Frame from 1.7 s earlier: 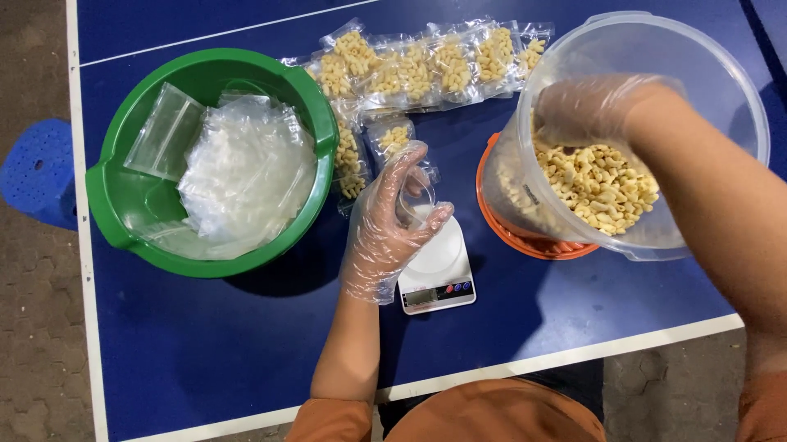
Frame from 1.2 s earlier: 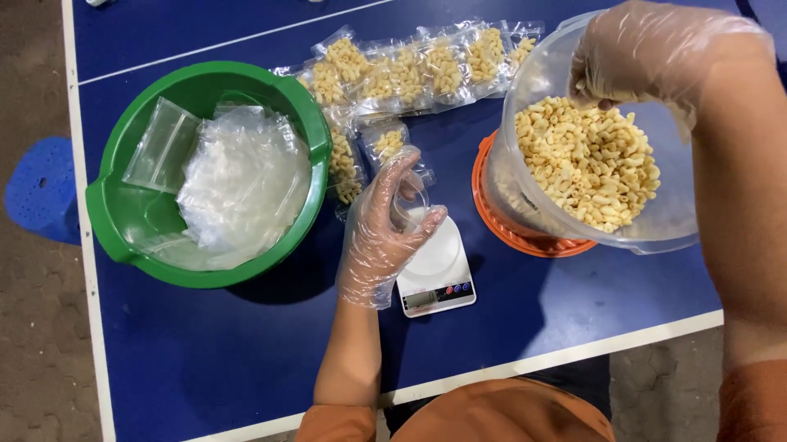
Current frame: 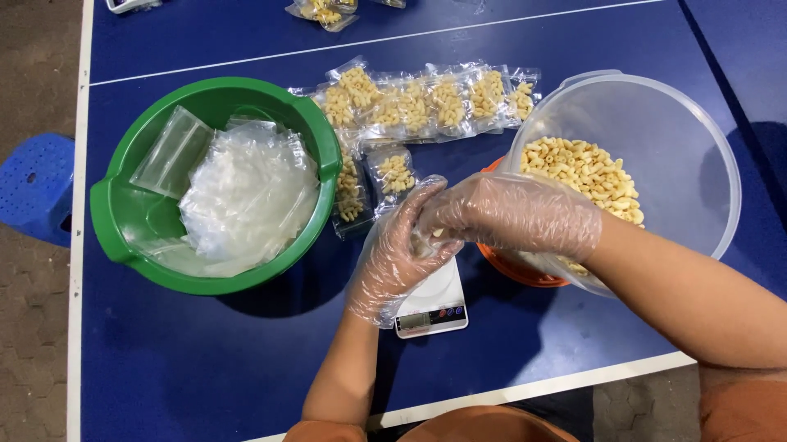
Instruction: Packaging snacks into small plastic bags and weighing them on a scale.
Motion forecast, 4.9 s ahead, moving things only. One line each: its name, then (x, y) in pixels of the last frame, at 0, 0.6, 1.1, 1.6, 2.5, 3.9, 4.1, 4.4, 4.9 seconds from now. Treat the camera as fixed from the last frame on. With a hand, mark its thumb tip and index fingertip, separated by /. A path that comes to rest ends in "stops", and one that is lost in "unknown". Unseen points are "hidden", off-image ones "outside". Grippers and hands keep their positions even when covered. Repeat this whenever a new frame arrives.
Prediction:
small clear zip bag for snacks: (422, 243) (418, 231) (417, 224) (416, 229) (351, 335) (385, 348) (391, 330) (389, 308) (386, 305)
left hand: (460, 240)/(440, 176) (448, 231)/(428, 176) (448, 231)/(419, 182) (450, 229)/(416, 180) (390, 338)/(346, 285) (396, 328)/(368, 314) (401, 316)/(381, 296) (400, 293)/(383, 273) (401, 289)/(376, 268)
right hand: (463, 236)/(434, 250) (435, 219)/(421, 217) (431, 193)/(421, 192) (422, 207)/(393, 191) (461, 250)/(450, 235) (613, 229)/(573, 212) (608, 243)/(594, 252) (591, 217)/(581, 216) (588, 225)/(591, 230)

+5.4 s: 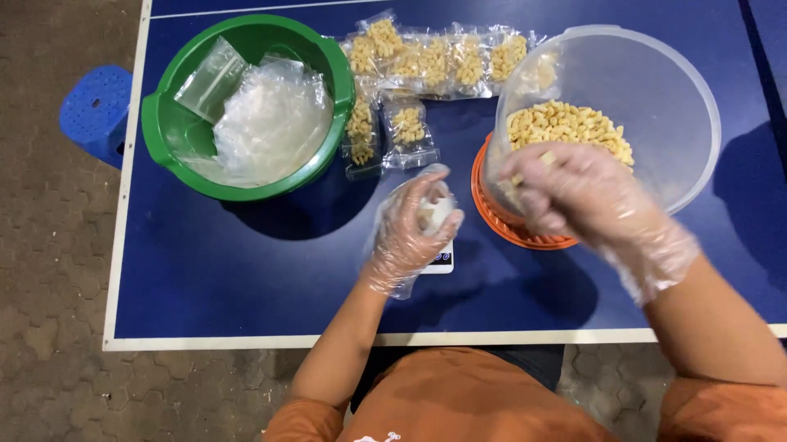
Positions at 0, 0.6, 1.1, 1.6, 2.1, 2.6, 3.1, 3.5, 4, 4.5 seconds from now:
small clear zip bag for snacks: (432, 214) (454, 229) (454, 224) (354, 260) (356, 249) (372, 231) (422, 235) (420, 229) (361, 236) (363, 234)
left hand: (457, 212)/(443, 174) (486, 215)/(469, 195) (481, 227)/(466, 183) (372, 252)/(364, 226) (370, 245)/(363, 221) (390, 224)/(374, 193) (448, 230)/(428, 194) (445, 230)/(421, 191) (374, 229)/(355, 208) (374, 228)/(357, 206)
right hand: (522, 166)/(502, 180) (478, 192)/(446, 181) (470, 221)/(458, 156) (580, 206)/(566, 191) (601, 192)/(605, 173) (576, 142)/(572, 114) (431, 229)/(421, 208) (440, 224)/(452, 141) (572, 201)/(542, 193) (548, 178)/(578, 192)

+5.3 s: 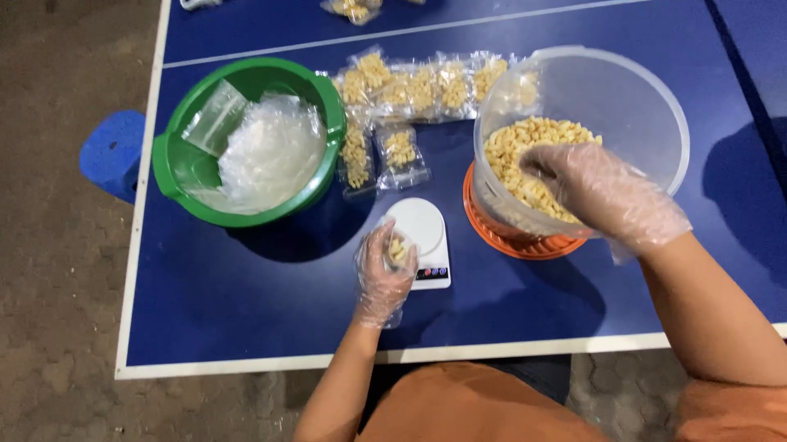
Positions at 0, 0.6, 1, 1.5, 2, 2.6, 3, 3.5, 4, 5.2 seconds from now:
small clear zip bag for snacks: (397, 249) (431, 240) (433, 260) (415, 249) (349, 266) (370, 248) (403, 231) (466, 239) (451, 251) (375, 262)
left hand: (410, 247)/(390, 224) (452, 238)/(433, 206) (461, 243)/(442, 214) (433, 249)/(413, 215) (358, 264)/(351, 243) (384, 244)/(372, 221) (419, 229)/(408, 197) (498, 252)/(472, 194) (492, 263)/(469, 208) (392, 261)/(379, 234)
right hand: (541, 179)/(523, 168) (468, 226)/(429, 182) (444, 248)/(404, 234) (483, 224)/(458, 199) (570, 217)/(567, 229) (561, 227)/(565, 231) (555, 212)/(551, 211) (479, 231)/(470, 219) (465, 250)/(470, 241) (537, 199)/(537, 200)

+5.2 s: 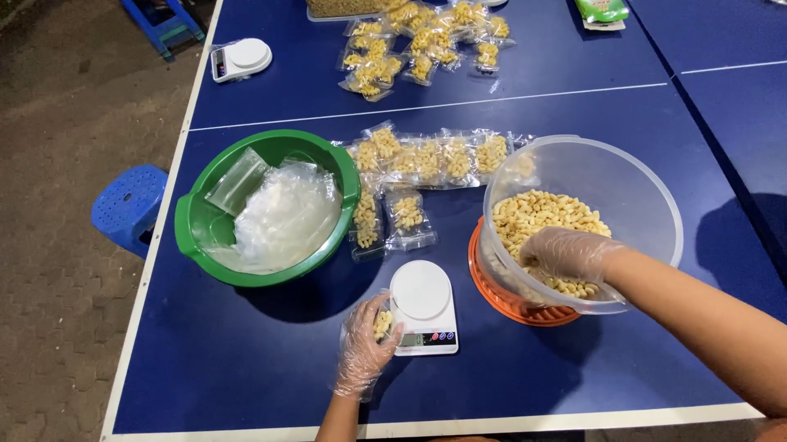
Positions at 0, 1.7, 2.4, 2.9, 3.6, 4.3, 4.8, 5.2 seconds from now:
small clear zip bag for snacks: (382, 324) (428, 363) (430, 355) (432, 356) (422, 295) (434, 306) (432, 326) (446, 356)
left hand: (400, 324)/(387, 295) (454, 363)/(441, 326) (449, 350)/(441, 325) (450, 361)/(438, 340) (452, 294)/(429, 267) (458, 320)/(432, 274) (452, 334)/(446, 290) (472, 368)/(473, 331)
right hand: (542, 267)/(543, 269) (453, 360)/(441, 368) (439, 350)/(427, 350) (445, 352)/(420, 333) (535, 260)/(525, 231) (544, 285)/(546, 279) (555, 254)/(544, 245) (496, 372)/(476, 351)

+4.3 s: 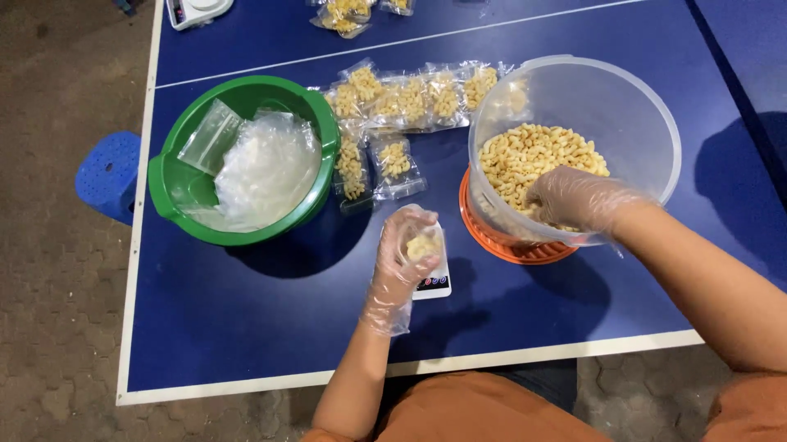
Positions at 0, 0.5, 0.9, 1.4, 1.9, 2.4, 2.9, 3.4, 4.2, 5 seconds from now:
small clear zip bag for snacks: (421, 248) (420, 268) (433, 296) (433, 361) (441, 321) (454, 270) (437, 284) (441, 286) (431, 247) (408, 243)
left hand: (445, 260)/(417, 216) (440, 275)/(433, 233) (459, 305)/(461, 270) (456, 370)/(445, 364) (472, 328)/(449, 312) (479, 291)/(485, 225) (442, 275)/(443, 232) (443, 265)/(431, 225) (419, 208)/(420, 216) (377, 231)/(368, 223)
right hand: (535, 221)/(537, 215) (546, 187)/(535, 179) (480, 305)/(461, 288) (445, 391)/(445, 383) (451, 366)/(440, 339) (459, 320)/(454, 298) (458, 292)/(458, 265) (422, 297)/(440, 277) (433, 204)/(440, 223) (447, 236)/(438, 222)

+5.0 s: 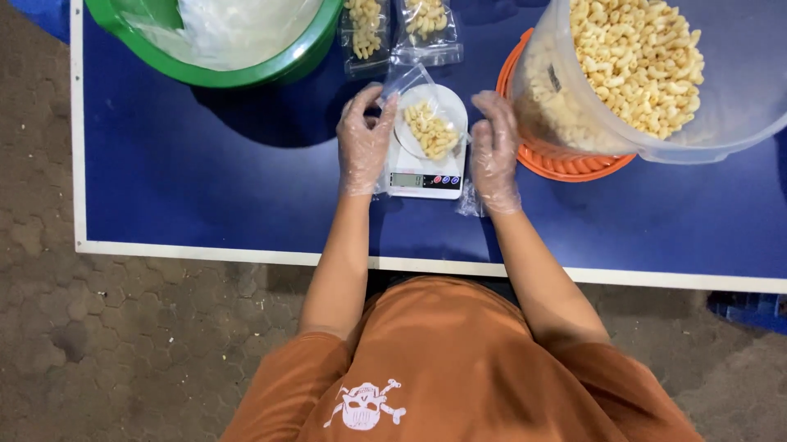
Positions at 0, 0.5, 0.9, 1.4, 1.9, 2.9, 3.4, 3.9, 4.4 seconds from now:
small clear zip bag for snacks: (427, 124) (427, 124) (427, 124) (423, 126) (432, 141) (471, 111) (483, 165) (482, 152) (464, 158)
left hand: (390, 100)/(380, 89) (369, 118)/(370, 123) (379, 116)/(376, 123) (402, 119)/(393, 116) (437, 141)/(430, 122) (483, 97)/(486, 70) (504, 128)/(516, 137) (506, 210)/(497, 105) (482, 209)/(495, 82)
right hand: (480, 121)/(471, 102) (501, 115)/(478, 103) (491, 111)/(475, 105) (450, 129)/(452, 115) (446, 152)/(451, 128) (464, 165)/(464, 149) (528, 210)/(551, 50) (504, 193)/(522, 72) (467, 201)/(499, 144)

